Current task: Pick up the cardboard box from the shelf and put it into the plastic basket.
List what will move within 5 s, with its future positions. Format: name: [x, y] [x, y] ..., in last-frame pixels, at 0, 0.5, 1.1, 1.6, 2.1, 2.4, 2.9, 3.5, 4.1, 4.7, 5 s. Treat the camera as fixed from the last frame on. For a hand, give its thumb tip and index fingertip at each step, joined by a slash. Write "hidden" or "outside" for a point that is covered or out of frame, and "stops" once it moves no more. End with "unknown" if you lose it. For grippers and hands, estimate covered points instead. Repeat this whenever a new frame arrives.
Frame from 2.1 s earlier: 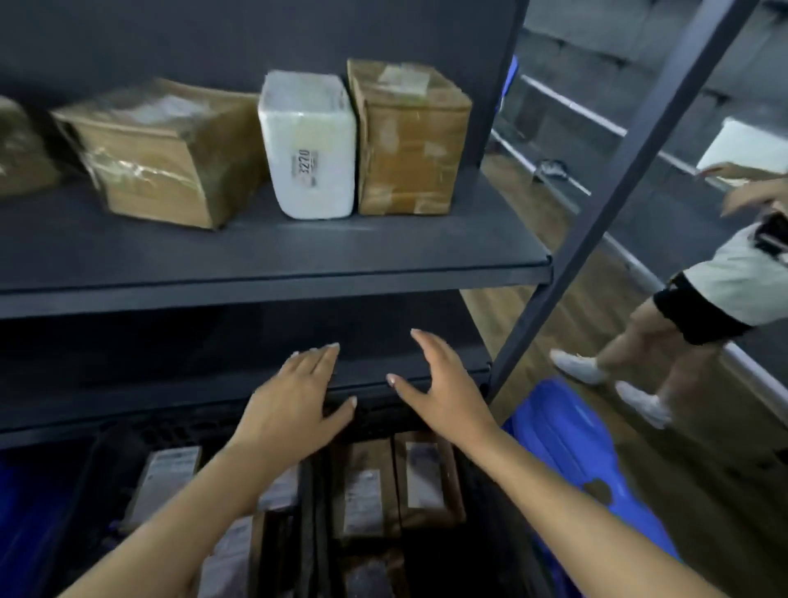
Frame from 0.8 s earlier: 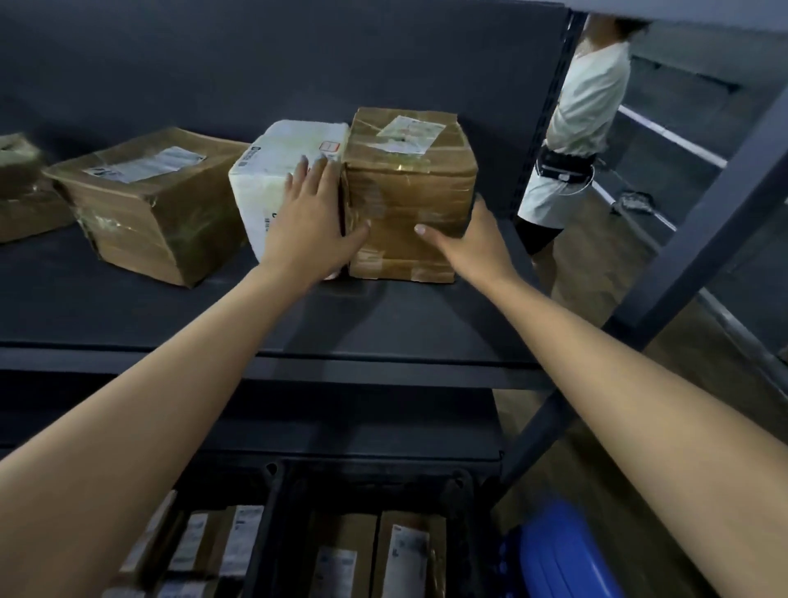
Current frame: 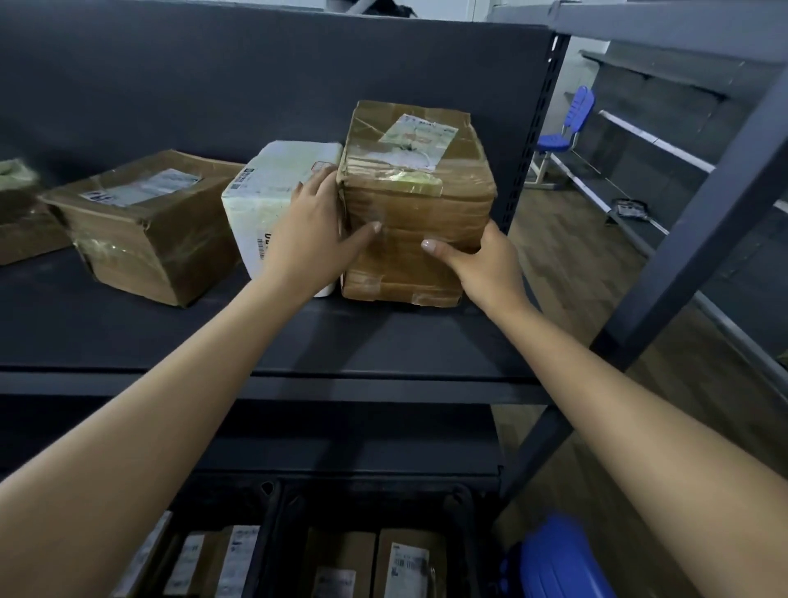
taped cardboard box with red-stamped label: [414, 207] [426, 364] outside outside outside outside outside outside outside outside outside
left hand: [378, 220]/[353, 166] [369, 490]/[314, 373] outside outside outside outside outside outside/[303, 544] outside outside outside
right hand: [424, 240]/[449, 218] [449, 491]/[477, 446] outside outside outside outside outside/[494, 507] outside outside outside outside

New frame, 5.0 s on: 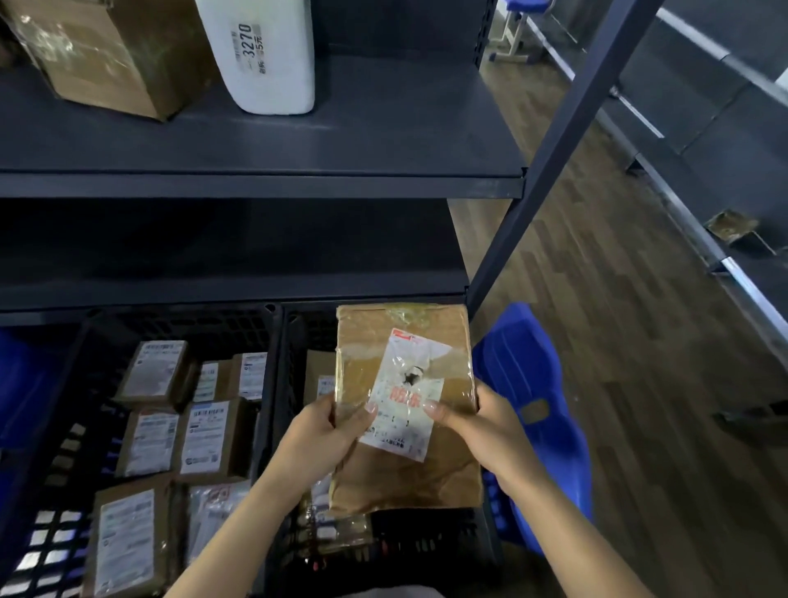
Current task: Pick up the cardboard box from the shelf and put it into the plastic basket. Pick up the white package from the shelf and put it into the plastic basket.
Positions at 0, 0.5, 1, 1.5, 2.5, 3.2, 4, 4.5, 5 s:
taped cardboard box with red-stamped label: [405, 404] [432, 461] [418, 497] [410, 501] [410, 487] [413, 489] [421, 484] stops
left hand: [374, 402]/[361, 417] [367, 436]/[351, 406] [374, 497]/[370, 467] [368, 504]/[364, 466] [406, 534]/[368, 460] [399, 537]/[373, 471] [331, 407]/[304, 354] [133, 270]/[86, 193] [116, 95]/[64, 13]
right hand: [423, 404]/[434, 382] [448, 458]/[458, 445] [428, 493]/[437, 468] [416, 497]/[431, 478] [420, 517]/[432, 458] [436, 507]/[438, 469] [361, 400]/[378, 336] [201, 253]/[264, 186] [211, 106]/[274, 76]

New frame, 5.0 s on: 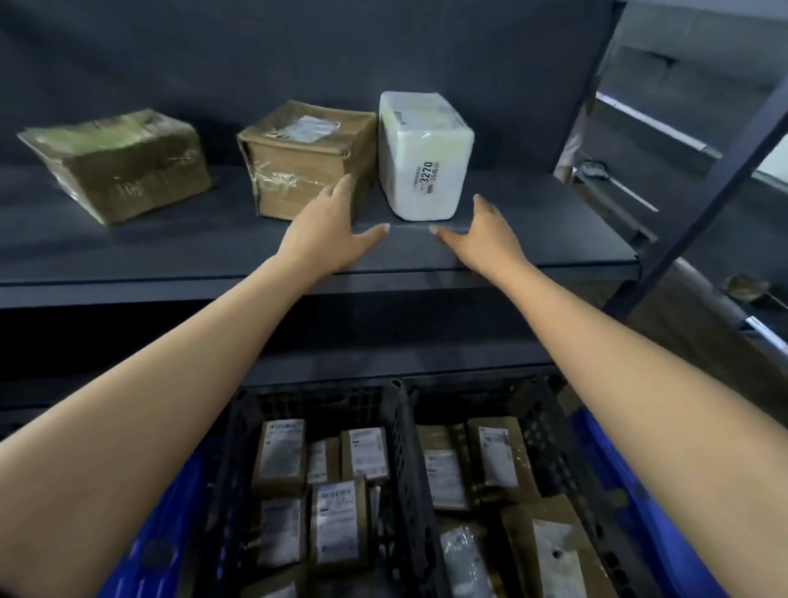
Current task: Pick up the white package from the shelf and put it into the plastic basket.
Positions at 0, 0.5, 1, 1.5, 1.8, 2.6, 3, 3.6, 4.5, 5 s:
white foam package: [424, 155] [427, 153] [426, 152] [445, 167] [448, 208] [382, 392] [393, 388] [403, 391] [394, 439] [373, 421]
left hand: [387, 223]/[347, 168] [413, 182]/[385, 162] [429, 177]/[403, 146] [452, 215]/[420, 166] [454, 286]/[416, 228] [402, 544]/[350, 429] [427, 563]/[330, 436] [334, 473]/[334, 424] [304, 435]/[304, 328] [301, 479]/[267, 378]
right hand: [432, 225]/[468, 199] [440, 179]/[473, 156] [432, 180]/[444, 158] [449, 223]/[469, 193] [455, 289]/[479, 247] [380, 517]/[418, 448] [382, 503]/[427, 441] [431, 501]/[446, 441] [475, 528]/[476, 477] [491, 464]/[491, 437]

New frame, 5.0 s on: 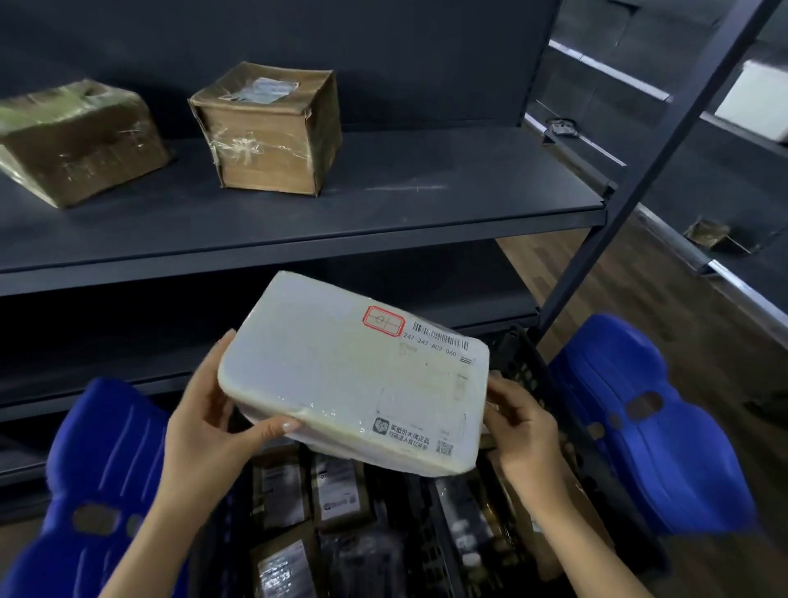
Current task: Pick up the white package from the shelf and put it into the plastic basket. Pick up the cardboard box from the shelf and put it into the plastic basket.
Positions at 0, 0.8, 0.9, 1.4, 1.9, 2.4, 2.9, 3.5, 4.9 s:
white foam package: [357, 375] [317, 383] [328, 384] [488, 356] [501, 362] [459, 377] [452, 374] [468, 361] [454, 369]
left hand: [291, 432]/[247, 341] [231, 416]/[222, 371] [246, 415]/[234, 371] [432, 385]/[420, 356] [460, 385]/[447, 367] [426, 395]/[416, 390] [424, 387]/[398, 379] [452, 367]/[418, 352] [209, 169]/[168, 137]
right hand: [473, 403]/[470, 376] [389, 448]/[412, 351] [406, 433]/[421, 351] [554, 358]/[549, 324] [554, 364]/[548, 338] [502, 382]/[496, 366] [495, 375]/[492, 360] [486, 349]/[482, 333] [276, 162]/[316, 133]

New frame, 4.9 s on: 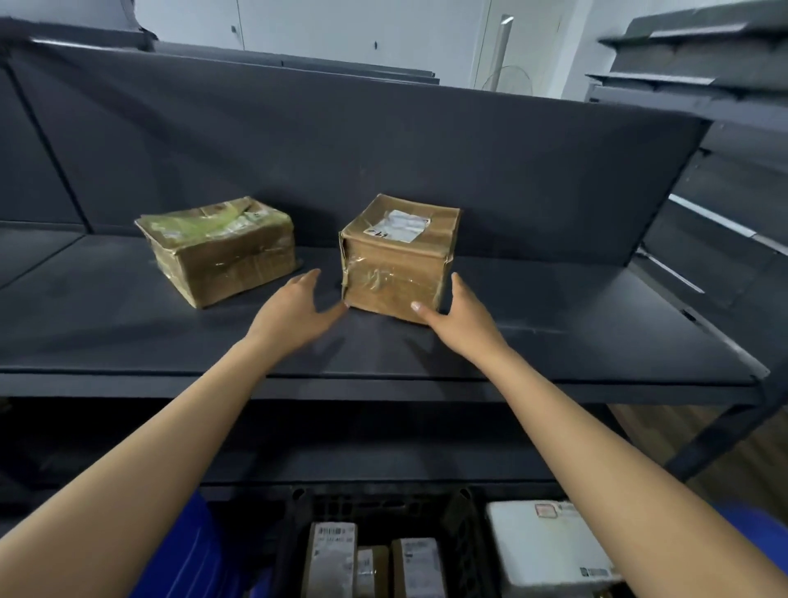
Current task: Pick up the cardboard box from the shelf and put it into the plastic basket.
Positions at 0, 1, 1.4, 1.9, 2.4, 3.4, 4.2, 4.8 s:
cardboard box with label marked 69: [399, 258] [413, 266] [397, 373] [369, 482] [401, 553] [382, 506] [377, 558] outside
left hand: [349, 300]/[315, 263] [392, 295]/[367, 271] [341, 429]/[355, 420] [299, 590]/[317, 573] [321, 563]/[335, 514] outside/[373, 557] outside/[317, 570] outside
right hand: [412, 301]/[449, 271] [438, 325]/[454, 299] [437, 490]/[465, 405] outside/[464, 499] [447, 478]/[454, 377] [458, 539]/[444, 541] outside/[424, 591] outside

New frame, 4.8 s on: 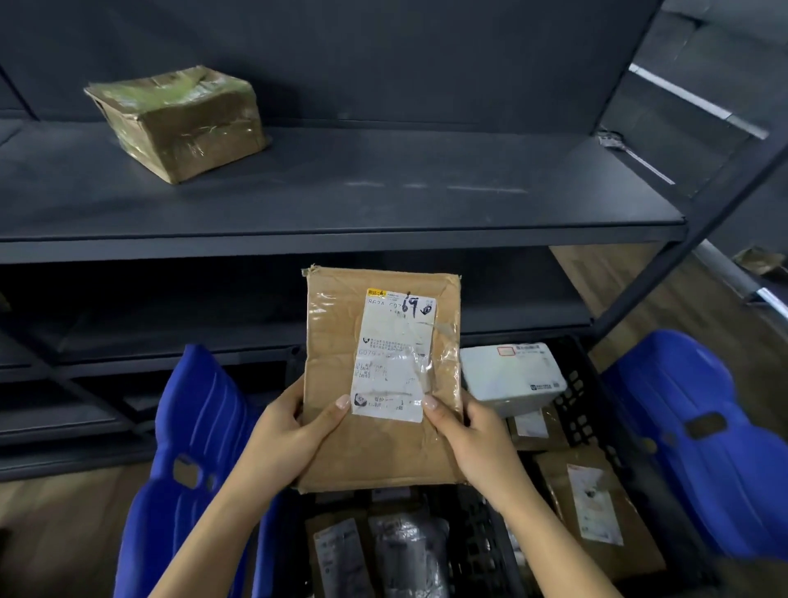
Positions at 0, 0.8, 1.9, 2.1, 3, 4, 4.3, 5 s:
cardboard box with label marked 69: [382, 377] [591, 432] [545, 490] [538, 484] [544, 515] [537, 481] stops
left hand: [348, 394]/[335, 377] [587, 453]/[566, 435] [539, 505]/[527, 501] [531, 504]/[505, 479] [540, 545]/[494, 508] [484, 345]/[428, 306] [360, 293]/[305, 257] [131, 161]/[87, 138]
right hand: [425, 399]/[416, 390] [661, 444]/[646, 443] [586, 494]/[582, 490] [575, 490]/[566, 482] [581, 526]/[578, 524] [519, 347]/[511, 307] [413, 292]/[424, 249] [226, 153]/[272, 126]

